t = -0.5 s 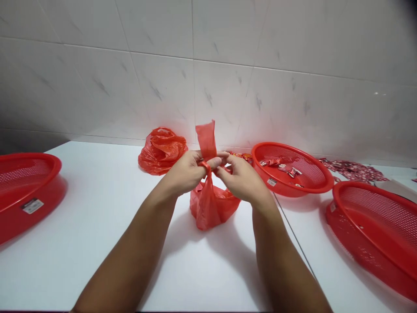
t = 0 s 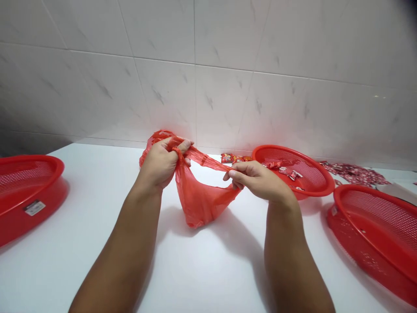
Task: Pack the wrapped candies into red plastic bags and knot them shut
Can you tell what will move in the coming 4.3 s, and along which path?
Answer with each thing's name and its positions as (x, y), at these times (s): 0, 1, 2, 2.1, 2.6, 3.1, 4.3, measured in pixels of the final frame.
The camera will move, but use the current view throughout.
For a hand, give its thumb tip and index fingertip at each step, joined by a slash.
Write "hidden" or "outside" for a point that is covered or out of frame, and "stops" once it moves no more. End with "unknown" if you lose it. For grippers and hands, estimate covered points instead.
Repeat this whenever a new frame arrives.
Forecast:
red plastic bag: (201, 200) (211, 213) (213, 201) (212, 199) (214, 203) (221, 204) (207, 195)
left hand: (194, 141)/(189, 146) (218, 174)/(212, 173) (212, 171)/(205, 177) (211, 167)/(205, 173) (219, 173)/(217, 176) (220, 187)/(224, 183) (183, 181)/(178, 184)
right hand: (229, 174)/(226, 183) (196, 199)/(201, 181) (212, 158)/(214, 177) (216, 154)/(212, 170) (215, 155)/(214, 168) (224, 186)/(222, 184) (233, 182)/(237, 187)

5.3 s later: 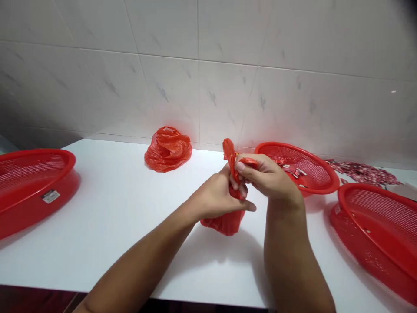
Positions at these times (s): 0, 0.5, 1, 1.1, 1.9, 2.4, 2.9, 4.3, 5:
red plastic bag: hidden hidden hidden hidden (206, 165) (213, 183) (221, 189) (205, 186) (198, 186)
right hand: (235, 165)/(241, 184) (256, 201)/(241, 191) (242, 198)/(233, 190) (242, 198)/(233, 188) (236, 183)/(232, 157) (220, 192)/(224, 177) (235, 178)/(253, 171) (216, 196)/(216, 208) (209, 203)/(209, 214)

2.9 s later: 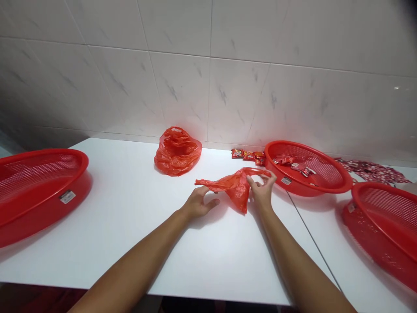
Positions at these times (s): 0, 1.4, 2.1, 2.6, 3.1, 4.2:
red plastic bag: (235, 187) (219, 185) (212, 184) (204, 190) (205, 191) (233, 197)
left hand: (218, 201)/(218, 194) (213, 192)/(213, 191) (212, 192)/(216, 195) unknown
right hand: (248, 176)/(265, 169) (234, 195)/(233, 207) (228, 201)/(227, 213) (247, 180)/(237, 177) (213, 201)/(211, 195) (228, 205)/(231, 179)

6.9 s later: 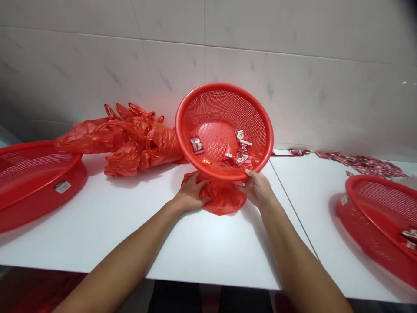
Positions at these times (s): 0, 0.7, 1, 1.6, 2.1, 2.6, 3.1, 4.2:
red plastic bag: (220, 197) (217, 191) (216, 188) (217, 185) (217, 185) (217, 184) (217, 184) (225, 196)
small red plastic colander: (224, 133) (223, 138) (215, 141) (249, 124) (269, 117) (295, 154) (298, 158) (298, 158)
handful of wrapped candies: (233, 150) (234, 158) (218, 176) (223, 185) (223, 185) (223, 185) (223, 185) hidden
left hand: (209, 201)/(209, 182) (205, 190)/(201, 173) (206, 192)/(202, 176) (208, 193)/(204, 175) (208, 194)/(203, 176) (206, 193)/(202, 176) (199, 179)/(192, 171) (228, 144)/(229, 144)
right hand: (243, 170)/(244, 167) (244, 174)/(246, 169) (243, 176)/(243, 175) (258, 169)/(253, 171) (261, 170)/(258, 170) (284, 172)/(282, 174) (242, 174)/(250, 177) (224, 177)/(222, 151)

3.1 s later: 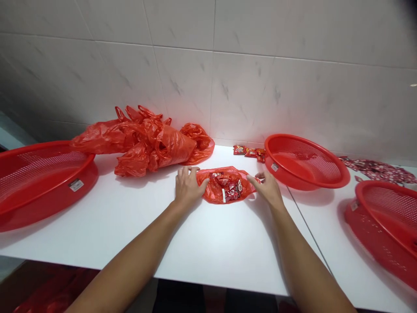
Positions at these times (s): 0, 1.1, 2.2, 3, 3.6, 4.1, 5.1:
red plastic bag: (223, 185) (237, 196) (241, 186) (235, 182) (233, 182) (228, 183) (229, 207)
left hand: (206, 180)/(199, 171) (240, 146)/(241, 145) (249, 181)/(254, 143) (241, 149)/(246, 152) (238, 163)/(249, 148) (239, 153)/(238, 151) (230, 194)/(231, 189)
right hand: (249, 176)/(256, 179) (236, 178)/(232, 152) (249, 140)/(236, 159) (246, 157)/(236, 167) (248, 145)/(249, 167) (242, 145)/(234, 159) (233, 208)/(229, 189)

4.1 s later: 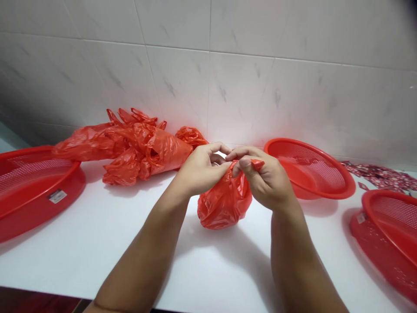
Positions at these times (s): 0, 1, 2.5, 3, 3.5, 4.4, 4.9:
red plastic bag: (223, 202) (226, 224) hidden hidden hidden hidden hidden
red plastic bag: hidden hidden hidden (120, 171) (153, 182) (227, 206) (222, 191)
left hand: (236, 166)/(235, 162) (226, 212)/(228, 205) (121, 191)/(117, 181) (117, 165)/(120, 165) unknown
right hand: (239, 159)/(231, 174) (231, 223)/(227, 200) (229, 228)/(224, 213) (230, 227)/(225, 212) (229, 223)/(227, 200) (259, 204)/(251, 196) (280, 199)/(273, 191)

